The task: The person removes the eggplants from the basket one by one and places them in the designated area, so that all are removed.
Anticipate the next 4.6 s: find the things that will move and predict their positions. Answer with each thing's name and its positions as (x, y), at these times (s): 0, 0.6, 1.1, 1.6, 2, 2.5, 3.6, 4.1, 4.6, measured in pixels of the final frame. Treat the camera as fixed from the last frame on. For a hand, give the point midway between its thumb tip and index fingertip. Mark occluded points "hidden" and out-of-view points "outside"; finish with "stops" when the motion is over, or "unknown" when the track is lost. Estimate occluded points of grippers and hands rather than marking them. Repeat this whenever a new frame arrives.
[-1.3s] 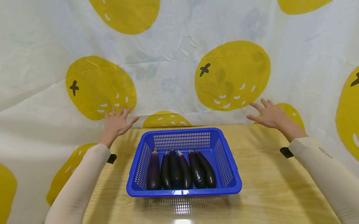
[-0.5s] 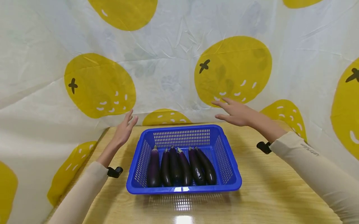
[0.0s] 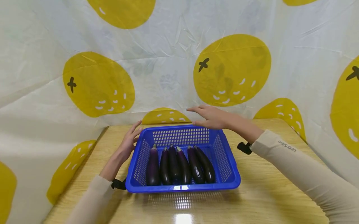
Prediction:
plump purple eggplant: (153, 167) (153, 167) (153, 167) (153, 167) (153, 169) (150, 169) (155, 157) (162, 144) (171, 134)
left hand: (143, 124) (147, 128) stops
right hand: (193, 117) (165, 133) (153, 150) (151, 157) (149, 164) (148, 167) (152, 154) (160, 142) (171, 131)

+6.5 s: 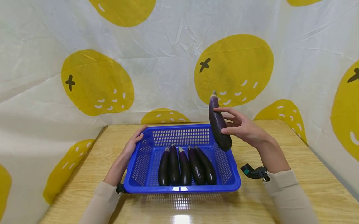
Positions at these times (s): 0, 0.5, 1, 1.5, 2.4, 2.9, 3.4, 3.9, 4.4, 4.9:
plump purple eggplant: (218, 124) (233, 119) (237, 117) (236, 121) (235, 132) (236, 134) stops
right hand: (222, 120) (237, 117) (241, 118) (240, 122) (238, 133) stops

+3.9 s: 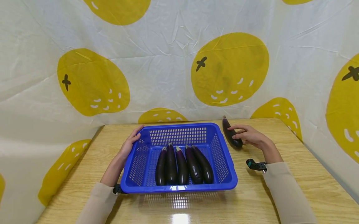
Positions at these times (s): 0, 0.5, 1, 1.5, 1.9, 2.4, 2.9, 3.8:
right hand: (235, 133) (235, 134) (235, 134) (236, 134) (236, 134) (238, 125) (235, 116) (188, 114)

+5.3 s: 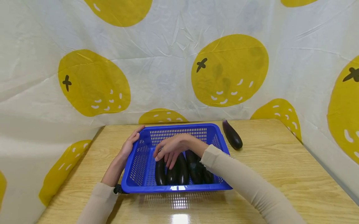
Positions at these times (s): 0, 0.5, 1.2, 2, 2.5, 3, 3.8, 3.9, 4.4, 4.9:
slender dark eggplant: (160, 169) (157, 169) (155, 170) (155, 166) (157, 154) (162, 142) (180, 125) (183, 123) (195, 120) (204, 121)
right hand: (158, 159) (153, 163) (150, 170) (152, 162) (156, 149) (163, 138) (183, 124) (187, 122) (200, 120) (209, 122)

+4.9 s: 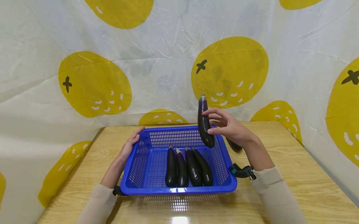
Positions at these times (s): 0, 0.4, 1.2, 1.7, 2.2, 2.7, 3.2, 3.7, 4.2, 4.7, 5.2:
slender dark eggplant: (204, 123) (212, 121) (229, 115) (238, 116) (243, 117) (244, 118) (244, 121) (246, 124) (243, 129) (243, 131) (240, 133)
right hand: (209, 123) (217, 123) (235, 119) (244, 119) (249, 119) (248, 121) (249, 123) (250, 125) (249, 130) (248, 133) (247, 135)

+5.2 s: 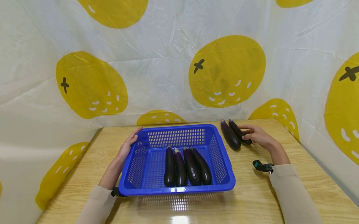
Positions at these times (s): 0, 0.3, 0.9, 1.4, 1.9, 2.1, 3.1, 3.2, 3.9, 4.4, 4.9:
right hand: (244, 133) (244, 133) (245, 133) (245, 133) (251, 125) (252, 122) (250, 115) (249, 115) (245, 115) (244, 115) (240, 115)

